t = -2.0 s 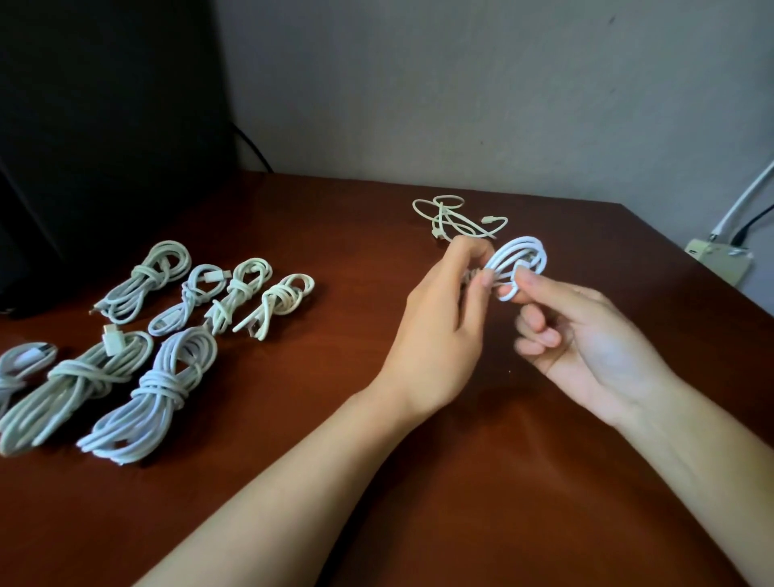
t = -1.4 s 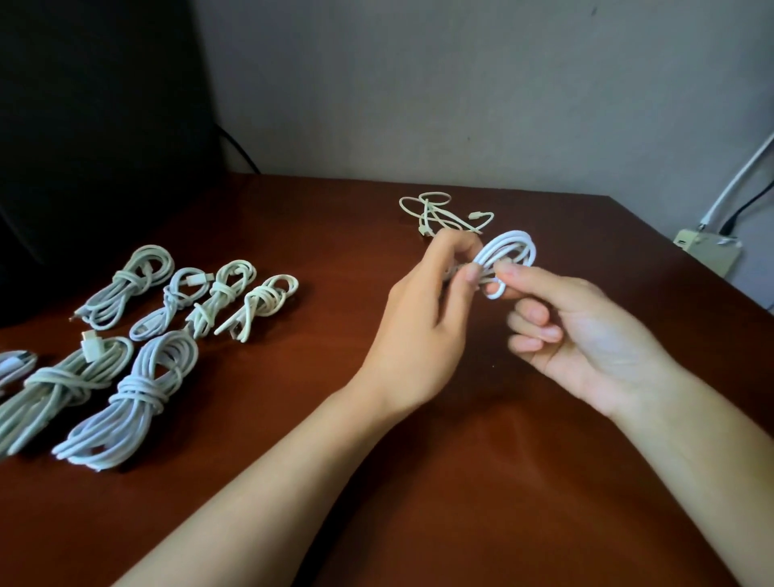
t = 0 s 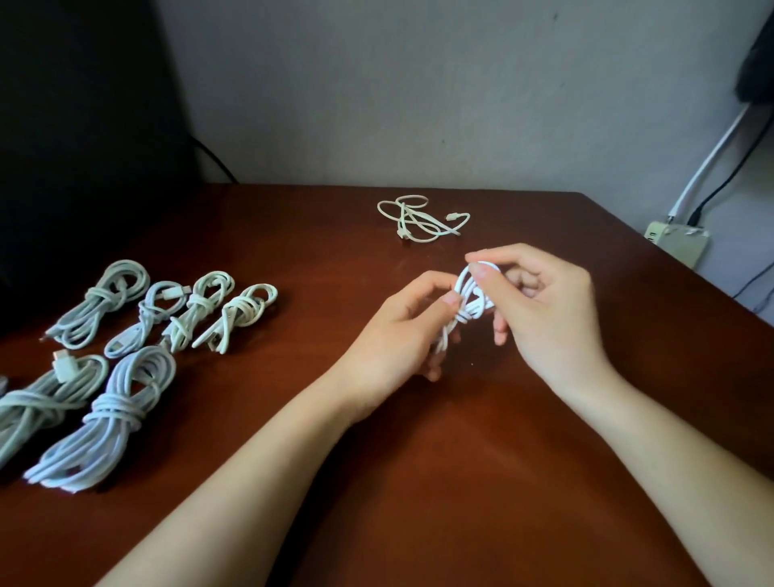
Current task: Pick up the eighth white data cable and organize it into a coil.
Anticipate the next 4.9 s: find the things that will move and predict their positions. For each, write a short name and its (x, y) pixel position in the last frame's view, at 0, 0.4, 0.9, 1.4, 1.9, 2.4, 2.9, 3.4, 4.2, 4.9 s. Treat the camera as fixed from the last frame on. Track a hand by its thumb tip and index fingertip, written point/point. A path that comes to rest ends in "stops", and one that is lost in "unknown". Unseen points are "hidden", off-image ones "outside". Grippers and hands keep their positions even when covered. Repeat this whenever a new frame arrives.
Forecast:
coiled white data cable: (466, 300) (454, 292) (455, 299) (448, 300) (457, 289) (457, 293) (450, 319) (445, 315) (374, 312) (215, 399)
left hand: (459, 293)/(478, 300) (457, 308)/(466, 293) (458, 316)/(474, 297) (446, 289)/(460, 286) (453, 300)/(463, 279) (457, 307)/(464, 298) (448, 362)/(453, 342) (457, 347)/(464, 316) (380, 345)/(369, 307) (199, 472)/(141, 450)
right hand: (474, 263)/(469, 257) (446, 294)/(449, 254) (457, 282)/(451, 276) (452, 293)/(442, 262) (461, 278)/(456, 256) (473, 268)/(461, 256) (461, 275)/(448, 280) (449, 294)/(438, 275) (397, 279)/(392, 279) (216, 358)/(208, 351)

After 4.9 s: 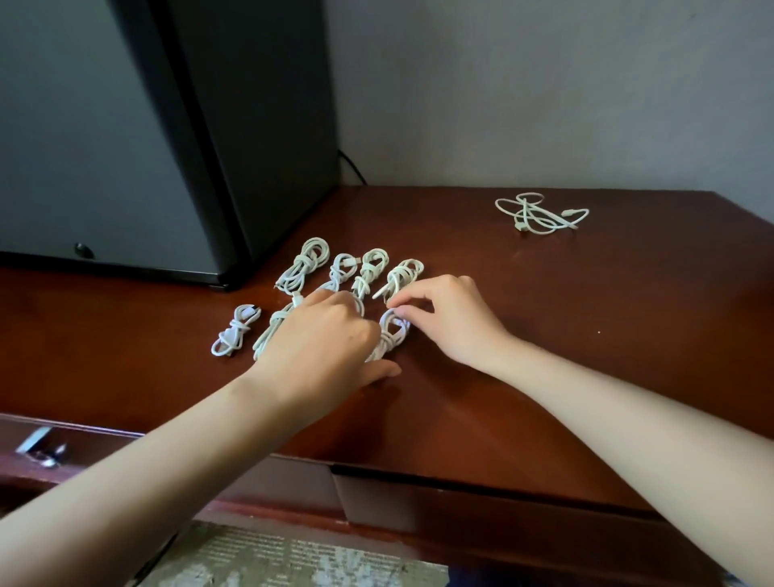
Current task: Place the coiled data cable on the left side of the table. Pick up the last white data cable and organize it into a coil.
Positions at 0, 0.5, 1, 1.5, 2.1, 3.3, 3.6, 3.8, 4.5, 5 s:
coiled white data cable: (387, 336) (368, 348) stops
white USB data cable: (538, 214) (538, 214) (538, 214) (549, 218) (593, 243) (597, 262) (561, 218) (565, 218) (593, 254) (592, 246)
left hand: (395, 373)/(354, 356) (465, 240)/(433, 247) (547, 256)/(539, 227) (538, 218)/(550, 221) (532, 248)/(547, 237) (556, 240)/(573, 229) (490, 218)/(482, 197) (463, 216)/(446, 201) (559, 249)/(554, 232) (553, 281)/(579, 199)
right hand: (393, 305)/(385, 301) (484, 235)/(480, 255) (573, 243)/(563, 238) (563, 242)/(558, 235) (649, 217)/(645, 223) (678, 234)/(666, 238) (673, 226)/(655, 232) (700, 224)/(683, 228) (713, 233)/(703, 229) (660, 223)/(648, 224)

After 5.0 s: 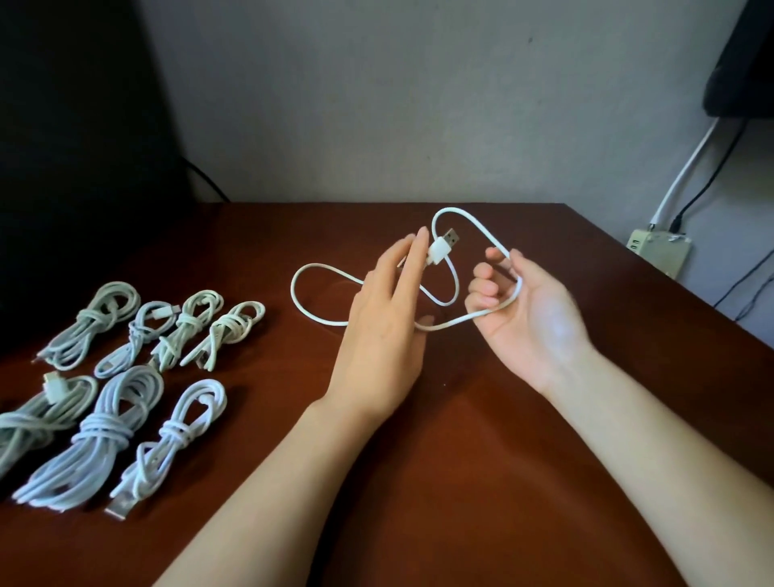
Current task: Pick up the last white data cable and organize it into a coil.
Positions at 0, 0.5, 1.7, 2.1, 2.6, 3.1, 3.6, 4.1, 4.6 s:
white USB data cable: (438, 281) (426, 279) (379, 249) (408, 286) (429, 314) (452, 379) (413, 383) (421, 360) (407, 402)
left hand: (406, 320)/(418, 229) (415, 257)/(440, 242) (279, 233)/(334, 222) (280, 258)/(289, 223) (296, 241)/(333, 237) (288, 245)/(329, 251) (275, 251)/(328, 256) (319, 256)/(366, 266) (344, 236)/(384, 264)
right hand: (502, 251)/(488, 255) (496, 232)/(477, 213) (499, 242)/(474, 243) (495, 269)/(506, 301) (404, 322)/(452, 348) (509, 227)/(485, 258) (409, 361)/(386, 310) (458, 266)/(442, 278) (388, 353)/(405, 351)

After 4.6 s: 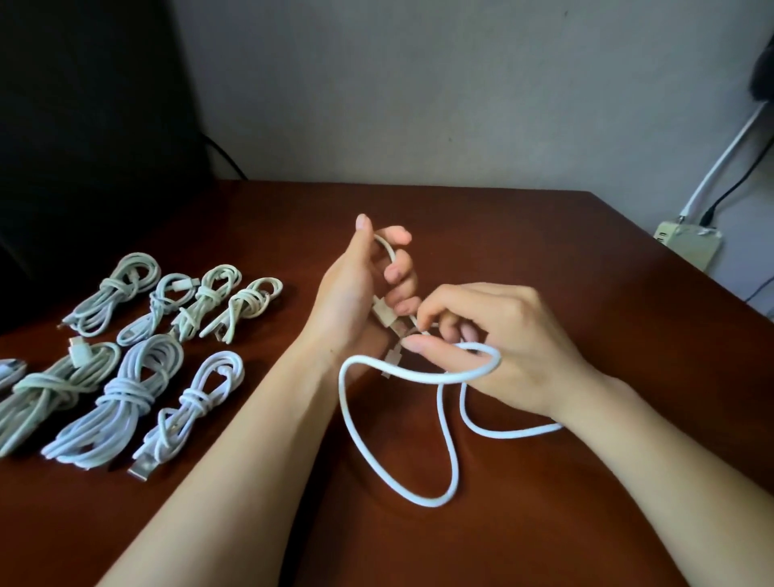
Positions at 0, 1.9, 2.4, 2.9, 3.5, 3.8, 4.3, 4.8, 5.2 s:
white USB data cable: (426, 381) hidden (452, 347) (428, 346) (372, 322) (396, 304) (433, 245) (381, 241) (373, 287)

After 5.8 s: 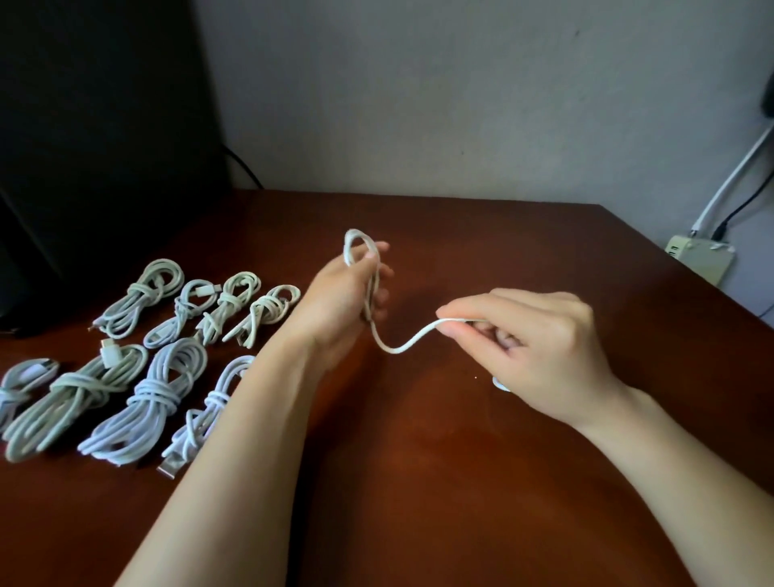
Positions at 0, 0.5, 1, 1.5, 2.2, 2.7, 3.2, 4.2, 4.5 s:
white USB data cable: (381, 312) (435, 311) (473, 326) (455, 319) (448, 347) (459, 313) (446, 284) (374, 283) (371, 286)
left hand: (374, 253)/(392, 246) (444, 299)/(454, 324) (492, 274)/(488, 342) (477, 308)/(490, 335) (469, 369)/(493, 384) (460, 305)/(483, 346) (423, 250)/(463, 285) (371, 234)/(391, 247) (347, 238)/(361, 244)
right hand: (443, 310)/(444, 304) (460, 290)/(461, 290) (467, 278)/(477, 279) (474, 291)/(455, 278) (467, 315)/(463, 337) (461, 300)/(446, 269) (467, 285)/(454, 329) (422, 329)/(412, 365) (433, 314)/(414, 309)

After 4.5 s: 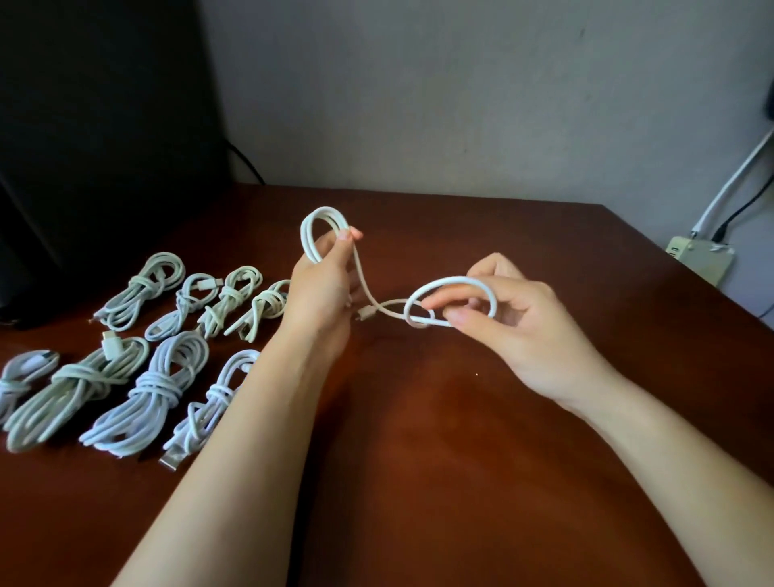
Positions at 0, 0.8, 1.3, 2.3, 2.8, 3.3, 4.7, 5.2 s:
white USB data cable: (375, 281) (379, 279) (360, 278) (424, 294) (467, 310) (473, 306) (484, 338) (448, 289)
left hand: (350, 233)/(365, 239) (320, 225)/(333, 225) (328, 228)/(345, 232) (415, 288)/(428, 292) (509, 333)/(457, 354) (452, 351)/(478, 343) (507, 339)/(524, 381) (448, 273)/(479, 303)
right hand: (437, 310)/(419, 305) (492, 276)/(480, 232) (480, 280)/(468, 264) (455, 298)/(450, 280) (504, 248)/(496, 245) (519, 245)/(502, 251) (460, 292)/(483, 283) (502, 249)/(494, 268)

